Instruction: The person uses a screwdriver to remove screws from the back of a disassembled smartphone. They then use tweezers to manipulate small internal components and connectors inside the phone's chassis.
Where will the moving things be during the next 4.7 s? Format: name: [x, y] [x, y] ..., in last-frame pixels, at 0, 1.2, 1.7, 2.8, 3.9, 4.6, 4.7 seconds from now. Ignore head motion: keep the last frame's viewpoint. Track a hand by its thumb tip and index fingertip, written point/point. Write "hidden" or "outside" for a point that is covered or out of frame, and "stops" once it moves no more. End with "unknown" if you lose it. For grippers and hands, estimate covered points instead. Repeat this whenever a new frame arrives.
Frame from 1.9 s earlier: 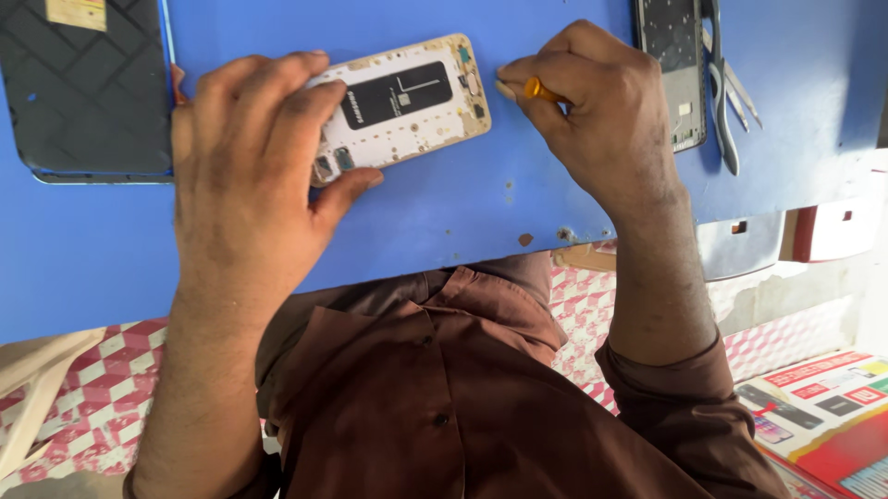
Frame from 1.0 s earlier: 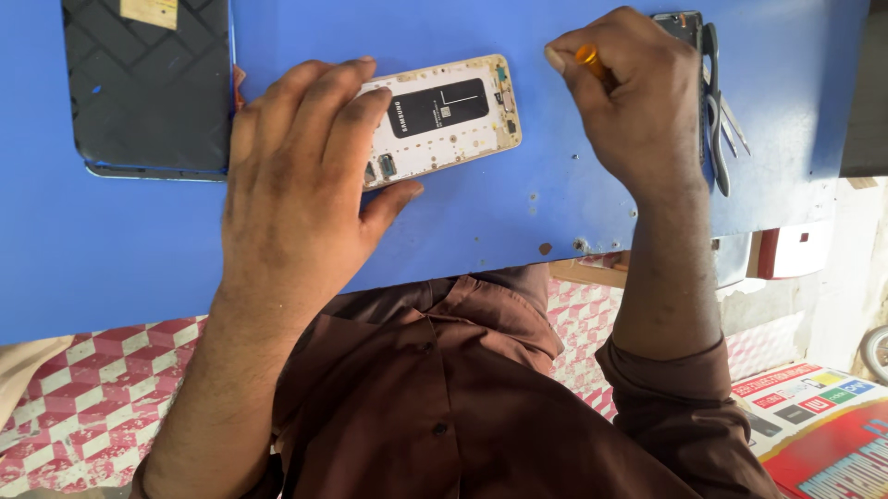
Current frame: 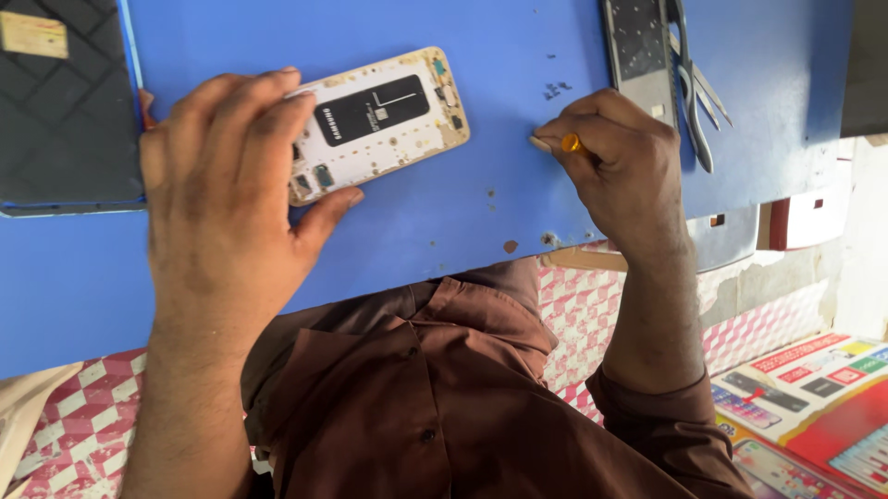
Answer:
gold precision screwdriver: [574, 146] [521, 56] [537, 41] [610, 141] [611, 126] [616, 138] [622, 133]
black patterned device with blue edge and yellow sticker: [67, 94] [67, 94] [67, 94] [46, 70] outside stops
left hand: [359, 201]/[304, 101] [357, 201]/[309, 108] [356, 198]/[308, 105] [153, 146]/outside [460, 252]/[424, 166] [433, 226]/[395, 138] [435, 223]/[396, 133]
right hand: [549, 138]/[545, 125] [499, 52]/[488, 41] [507, 41]/[504, 29] [633, 135]/[599, 112] [623, 133]/[578, 123] [637, 133]/[594, 114] [645, 131]/[603, 114]

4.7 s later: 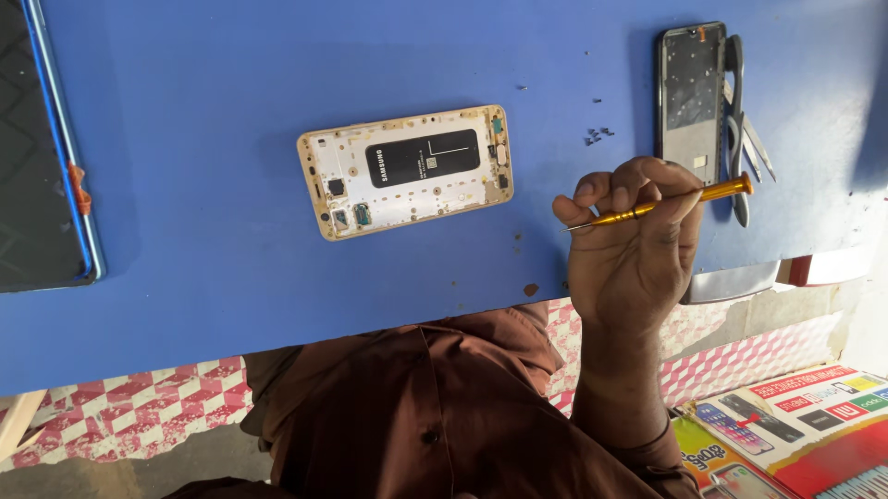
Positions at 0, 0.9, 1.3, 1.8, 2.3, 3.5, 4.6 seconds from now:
gold precision screwdriver: [663, 205] [620, 204] [606, 205] [591, 196] [544, 201] [578, 206] [546, 194]
left hand: [461, 279]/[434, 196] [441, 293]/[408, 205] [426, 335]/[400, 250] [392, 268]/[321, 124] [374, 253]/[309, 115] [358, 246]/[311, 127] [370, 232]/[334, 133]
right hand: [688, 207]/[646, 181] [639, 214]/[605, 185] [615, 216]/[591, 175] [583, 188]/[694, 145] [536, 210]/[642, 149] [574, 202]/[659, 180] [525, 194]/[594, 145]

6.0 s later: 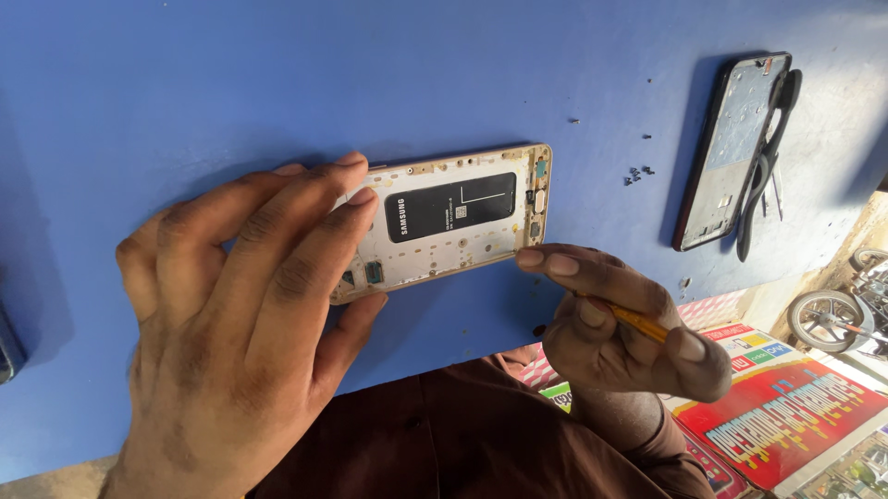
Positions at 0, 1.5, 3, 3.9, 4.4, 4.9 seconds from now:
gold precision screwdriver: [617, 312] [600, 304] [674, 268] [599, 241] [566, 247] [588, 259]
opened white and gold Samsung phone: [437, 222] [433, 231] [452, 268] [448, 291] [445, 284] [451, 294]
left hand: [377, 289]/[357, 196] [379, 297]/[358, 204] [376, 310]/[370, 266] [371, 315]/[339, 314] [366, 302]/[322, 295] [370, 316]/[330, 311]
right hand: [602, 295]/[660, 322] [561, 289]/[688, 324] [660, 257]/[785, 250] [597, 235]/[725, 205] [625, 237]/[626, 249] [634, 246]/[666, 233]

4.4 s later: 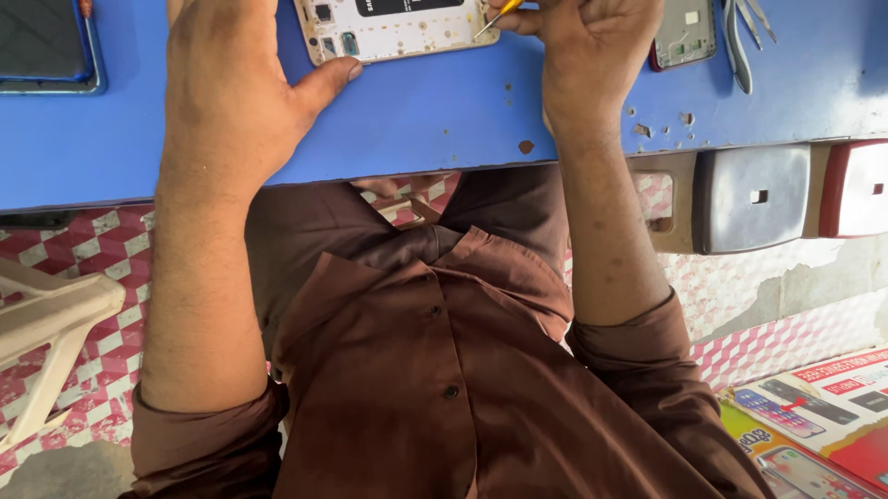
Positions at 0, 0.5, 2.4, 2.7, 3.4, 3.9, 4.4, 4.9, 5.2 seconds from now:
gold precision screwdriver: [508, 7] outside outside outside [592, 1] outside outside outside outside
opened white and gold Samsung phone: [398, 21] [398, 10] hidden [404, 4] [397, 1] [390, 7] [392, 16] [399, 19] [394, 13]
right hand: outside outside outside outside outside outside outside [509, 20]/outside [523, 9]/outside

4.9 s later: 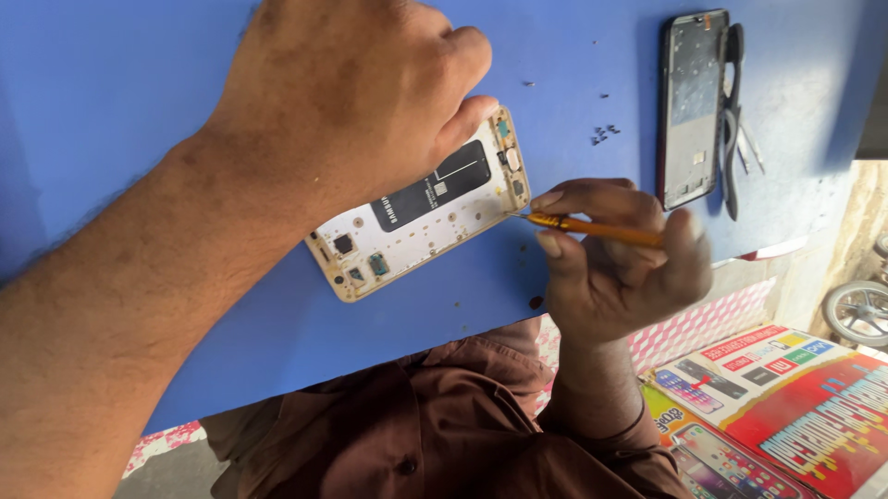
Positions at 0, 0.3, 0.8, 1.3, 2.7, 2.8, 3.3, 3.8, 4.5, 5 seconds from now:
gold precision screwdriver: [592, 229] [591, 232] [592, 235] [588, 223] [585, 233] [578, 234] [578, 237] [659, 245] [547, 244] [543, 249]
left hand: [481, 113]/[430, 76] [480, 96]/[427, 77] [483, 106]/[426, 88] [452, 147]/[369, 80] [370, 299]/[302, 195] [368, 300]/[294, 189] [369, 297]/[298, 198] [370, 303]/[301, 202] [365, 304]/[293, 196] [361, 295]/[251, 168]
right hand: [548, 230]/[689, 211] [568, 230]/[691, 213] [576, 228]/[670, 212] [559, 215]/[666, 208] [548, 220]/[668, 212] [542, 234]/[658, 226] [535, 244]/[638, 220] [642, 242]/[800, 223] [529, 233]/[644, 221] [519, 237]/[629, 232]

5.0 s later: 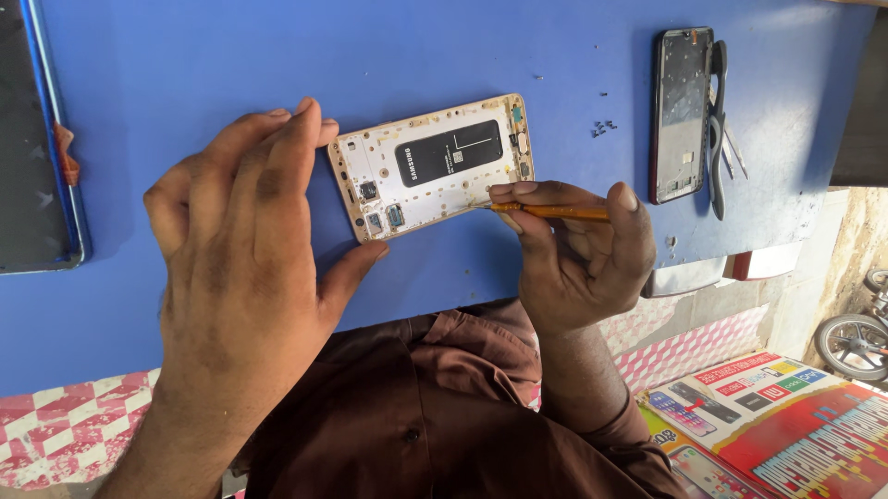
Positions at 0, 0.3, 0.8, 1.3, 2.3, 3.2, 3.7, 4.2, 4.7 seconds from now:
gold precision screwdriver: [548, 209] [547, 209] [541, 211] [539, 216] [536, 219] [571, 202] [560, 176] [527, 191] [528, 193]
left hand: [384, 249]/[309, 112] [383, 246]/[299, 107] [383, 249]/[299, 108] [385, 250]/[319, 111] [384, 248]/[319, 113] [386, 252]/[316, 130] [386, 252]/[322, 131] [378, 249]/[319, 124] [378, 246]/[320, 118]
right hand: [526, 205]/[623, 184] [514, 211]/[617, 188] [512, 208]/[587, 185] [520, 234]/[586, 208] [508, 213]/[589, 200] [554, 200]/[644, 162] [548, 175]/[636, 112] [498, 193]/[611, 146] [511, 194]/[611, 156]

